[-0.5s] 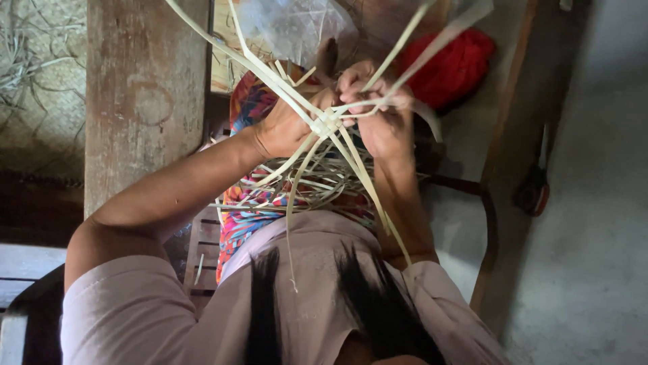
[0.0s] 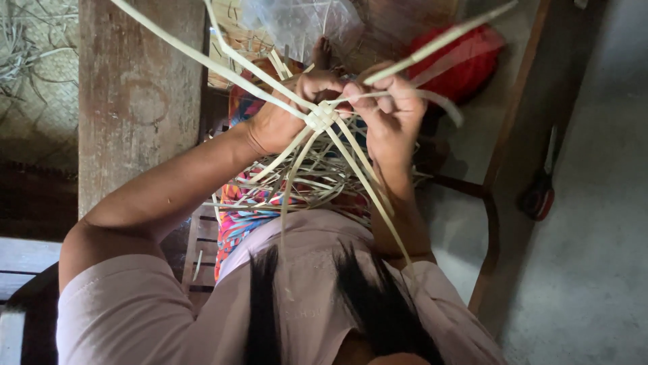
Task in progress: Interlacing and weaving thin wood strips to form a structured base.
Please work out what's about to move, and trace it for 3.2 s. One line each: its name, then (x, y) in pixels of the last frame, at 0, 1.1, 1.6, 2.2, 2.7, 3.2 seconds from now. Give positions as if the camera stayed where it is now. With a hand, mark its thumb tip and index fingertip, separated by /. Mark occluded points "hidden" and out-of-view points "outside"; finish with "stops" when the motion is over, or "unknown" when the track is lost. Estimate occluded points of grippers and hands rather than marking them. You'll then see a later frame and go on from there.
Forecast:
woven base of pale strips: (321, 117) (324, 101) (324, 93) (313, 88) (309, 86) (312, 95)
left hand: (341, 118)/(342, 89) (332, 85)/(321, 76) (339, 90)/(320, 87) (335, 90)/(335, 87) (322, 88)/(305, 89) (320, 92)/(311, 96)
right hand: (350, 88)/(360, 97) (331, 101)/(337, 88) (329, 88)/(336, 90) (350, 95)/(361, 76) (287, 122)/(301, 95) (301, 111)/(307, 100)

